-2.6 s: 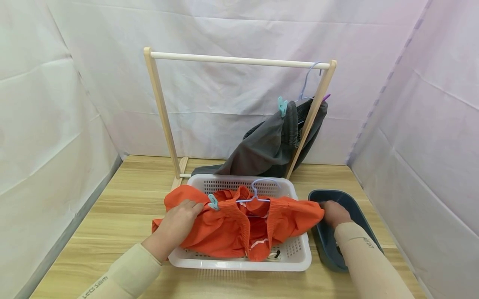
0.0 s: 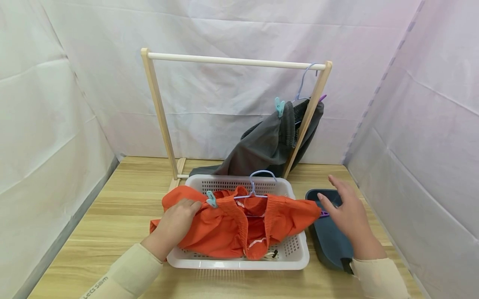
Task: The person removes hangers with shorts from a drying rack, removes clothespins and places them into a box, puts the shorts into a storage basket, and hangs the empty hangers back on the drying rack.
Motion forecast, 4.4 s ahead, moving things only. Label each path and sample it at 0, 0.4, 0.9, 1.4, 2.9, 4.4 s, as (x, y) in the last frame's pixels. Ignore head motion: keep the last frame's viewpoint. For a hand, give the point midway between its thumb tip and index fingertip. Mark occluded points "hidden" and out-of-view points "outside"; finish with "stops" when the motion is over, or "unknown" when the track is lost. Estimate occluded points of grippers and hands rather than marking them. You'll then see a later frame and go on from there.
orange shorts: (234, 223) (234, 223) (234, 222) (234, 222) (232, 223) (228, 234)
right hand: (325, 187) (318, 193) (307, 200) (294, 205) (238, 211) (207, 202)

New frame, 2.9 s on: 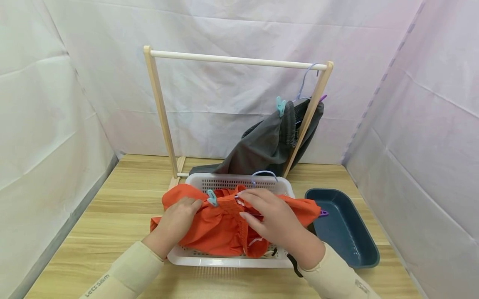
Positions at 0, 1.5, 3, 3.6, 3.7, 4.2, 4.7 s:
orange shorts: (232, 222) (228, 233) stops
right hand: (239, 209) (208, 200) stops

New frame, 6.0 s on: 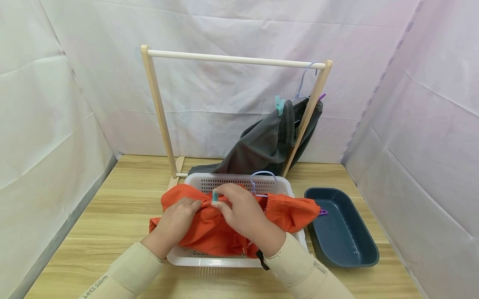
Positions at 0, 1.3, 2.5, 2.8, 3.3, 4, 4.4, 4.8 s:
teal clothespin: (216, 198) (238, 205) (281, 206) (291, 205) (304, 204) (322, 203) (330, 203) (334, 205)
orange shorts: (227, 231) (231, 222) stops
right hand: (212, 201) (235, 209) (280, 209) (290, 209) (303, 208) (320, 204) (328, 204) (333, 207)

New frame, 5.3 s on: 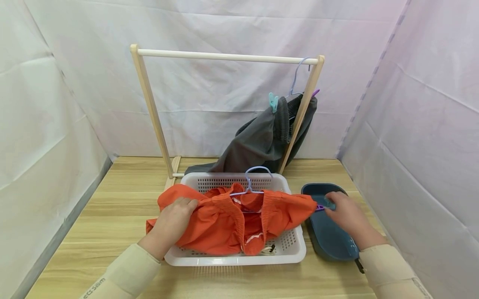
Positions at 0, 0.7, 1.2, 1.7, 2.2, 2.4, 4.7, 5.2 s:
teal clothespin: (329, 203) (328, 205) (324, 205) (320, 207) (319, 208) (319, 208) hidden hidden
right hand: (327, 206) (326, 207) (325, 210) (324, 214) stops

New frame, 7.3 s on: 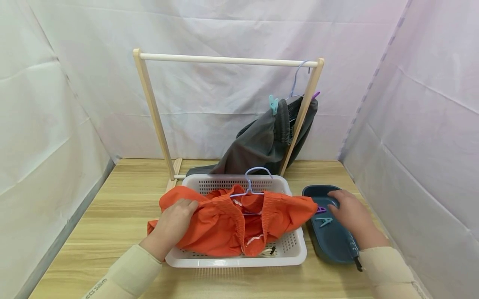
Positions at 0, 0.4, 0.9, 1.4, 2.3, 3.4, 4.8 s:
left hand: (193, 213) (193, 213) (192, 213) (192, 213) (193, 213) (192, 213) (215, 205)
right hand: (331, 202) (326, 200) (317, 200) (306, 201) (281, 202) (272, 202) (271, 203)

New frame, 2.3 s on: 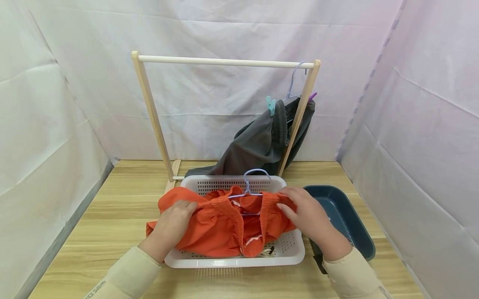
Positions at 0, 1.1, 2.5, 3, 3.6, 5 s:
lavender hanger: (248, 193) (248, 194) (248, 194) (248, 195) (248, 195) (270, 182)
left hand: (192, 214) (191, 214) (214, 206) (222, 205) (222, 206) (203, 191)
right hand: (279, 202) (270, 202) (270, 203) (269, 204) (270, 203) (291, 193)

